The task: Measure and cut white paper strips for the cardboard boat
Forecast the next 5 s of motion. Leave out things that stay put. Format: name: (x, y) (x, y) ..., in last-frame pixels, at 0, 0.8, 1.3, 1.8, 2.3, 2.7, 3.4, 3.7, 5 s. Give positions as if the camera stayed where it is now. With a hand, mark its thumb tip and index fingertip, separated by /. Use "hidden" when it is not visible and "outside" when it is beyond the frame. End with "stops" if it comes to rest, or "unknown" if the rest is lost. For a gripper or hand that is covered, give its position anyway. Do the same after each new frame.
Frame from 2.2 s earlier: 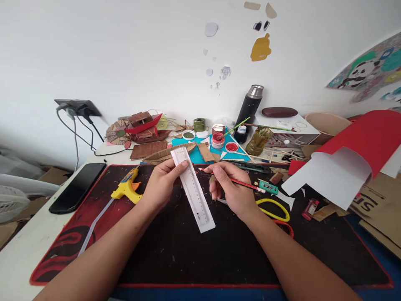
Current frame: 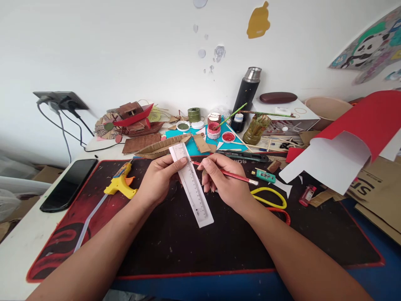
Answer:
white paper strip: (191, 186) (190, 184) (191, 184) (191, 184) (191, 184) (191, 184) (189, 179) (189, 178) (179, 164)
clear plastic ruler: (192, 184) (191, 182) (192, 182) (192, 182) (192, 183) (192, 183) (190, 177) (190, 176) (220, 151)
red pencil: (227, 173) (229, 171) (227, 173) (227, 173) (227, 174) (226, 174) (224, 171) (220, 174) (235, 158)
left hand: (192, 159)/(190, 163) (190, 157)/(190, 159) (191, 158)/(189, 162) (191, 158)/(190, 163) (191, 158)/(190, 162) (191, 158)/(189, 162) (185, 153)/(183, 157) (182, 152)/(181, 154) (169, 145)/(172, 148)
right hand: (202, 158)/(199, 170) (206, 155)/(203, 168) (202, 158)/(199, 170) (202, 159)/(199, 171) (203, 159)/(199, 171) (203, 159)/(199, 169) (202, 156)/(199, 167) (193, 164)/(196, 176) (214, 144)/(213, 157)

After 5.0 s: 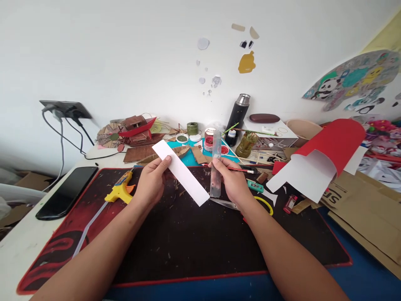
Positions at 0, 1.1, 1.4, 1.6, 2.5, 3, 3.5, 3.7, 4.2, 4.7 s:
white paper strip: (181, 173) (175, 162) (175, 162) (175, 161) (189, 205) (188, 208) (191, 212) stops
clear plastic ruler: (216, 163) (209, 166) (210, 165) (208, 165) (212, 166) (209, 166) (207, 168) stops
red pencil: (229, 169) (223, 172) (222, 171) (221, 172) (225, 171) (223, 174) (221, 176) stops
left hand: (174, 156)/(175, 159) (170, 155)/(169, 152) (173, 158)/(175, 156) (173, 158)/(175, 157) (197, 195)/(189, 192) (192, 197)/(180, 204) (191, 197)/(177, 209) (184, 182)/(174, 194) (176, 193)/(182, 176) (182, 175)/(180, 176)
right hand: (212, 157)/(210, 168) (202, 165)/(203, 173) (202, 165)/(203, 172) (201, 166)/(203, 174) (206, 161)/(206, 171) (203, 164)/(203, 173) (201, 166)/(202, 174) stops

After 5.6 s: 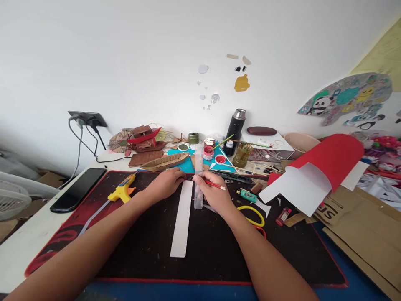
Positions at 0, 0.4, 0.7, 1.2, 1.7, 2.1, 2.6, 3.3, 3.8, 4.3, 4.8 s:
white paper strip: (183, 217) (183, 217) (183, 217) (183, 218) (182, 223) stops
clear plastic ruler: (199, 176) (198, 177) (199, 175) (204, 176) (209, 176) (194, 185) (186, 200) (188, 204) (194, 213) (198, 231) (197, 231)
red pencil: (209, 183) (209, 184) (211, 183) (214, 185) (221, 184) (208, 187) (203, 198) (224, 193) (223, 195) (219, 186) (205, 189)
left hand: (183, 178)/(186, 182) (185, 168)/(187, 165) (186, 171)/(188, 172) (183, 230)/(195, 223) (185, 237)/(195, 226) (167, 212)/(180, 202) (170, 201)/(182, 194) (165, 210)/(169, 211) (168, 215)/(181, 210) (171, 228)/(187, 221) (171, 227)/(187, 221)
right hand: (194, 176)/(195, 183) (192, 177)/(194, 184) (194, 176)/(195, 183) (199, 176)/(199, 184) (205, 175)/(205, 183) (188, 184)/(194, 195) (186, 196)/(192, 205) (209, 184)/(210, 193) (206, 185)/(207, 193) (204, 182)/(204, 183) (192, 181)/(192, 184)

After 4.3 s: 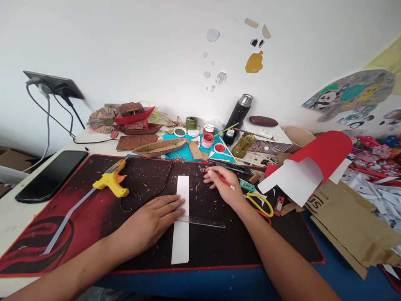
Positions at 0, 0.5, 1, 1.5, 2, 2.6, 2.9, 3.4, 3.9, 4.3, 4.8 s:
clear plastic ruler: (197, 221) (197, 221) (196, 200) (195, 195) (191, 193) (193, 195) (189, 194) (189, 189) stops
red pencil: (221, 177) (207, 180) (221, 173) (221, 176) (218, 181) (224, 172) (212, 182) (219, 181) stops
left hand: (169, 218)/(186, 212) (169, 218)/(185, 212) (173, 203)/(186, 195) (178, 198)/(184, 191) (180, 211)/(187, 202) (177, 214)/(190, 203) (177, 213)/(190, 203) (179, 212)/(190, 198) stops
right hand: (206, 173)/(204, 173) (194, 172)/(192, 174) (204, 163)/(201, 168) (205, 166)/(202, 172) (201, 171)/(199, 177) (207, 163)/(204, 166) (198, 174)/(195, 176) (203, 172)/(199, 175) (202, 174)/(198, 176) stops

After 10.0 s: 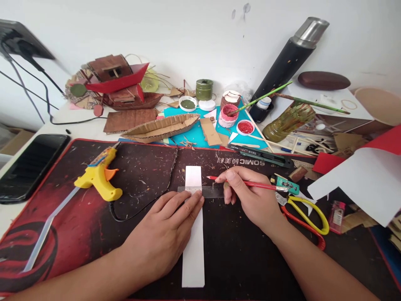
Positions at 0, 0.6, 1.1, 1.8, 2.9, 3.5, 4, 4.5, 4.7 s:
clear plastic ruler: (206, 191) (205, 191) (204, 192) (205, 192) (206, 193) (207, 192) (213, 211) (220, 215) (218, 215)
red pencil: (247, 183) (223, 189) (218, 188) (221, 189) (234, 190) (232, 190) (244, 183) (247, 184) (238, 194)
left hand: (192, 225)/(204, 201) (191, 224)/(207, 201) (192, 223)/(205, 200) (190, 223)/(205, 201) (193, 222)/(204, 201) (190, 220)/(204, 201) (188, 225)/(203, 217) (175, 245)/(210, 244) (196, 243)/(212, 232)
right hand: (224, 169)/(216, 183) (201, 179)/(200, 197) (196, 182)/(197, 196) (199, 181)/(201, 199) (211, 181)/(209, 196) (209, 180)/(207, 193) (224, 170)/(216, 181) (226, 176)/(220, 183) (218, 189)/(215, 193)

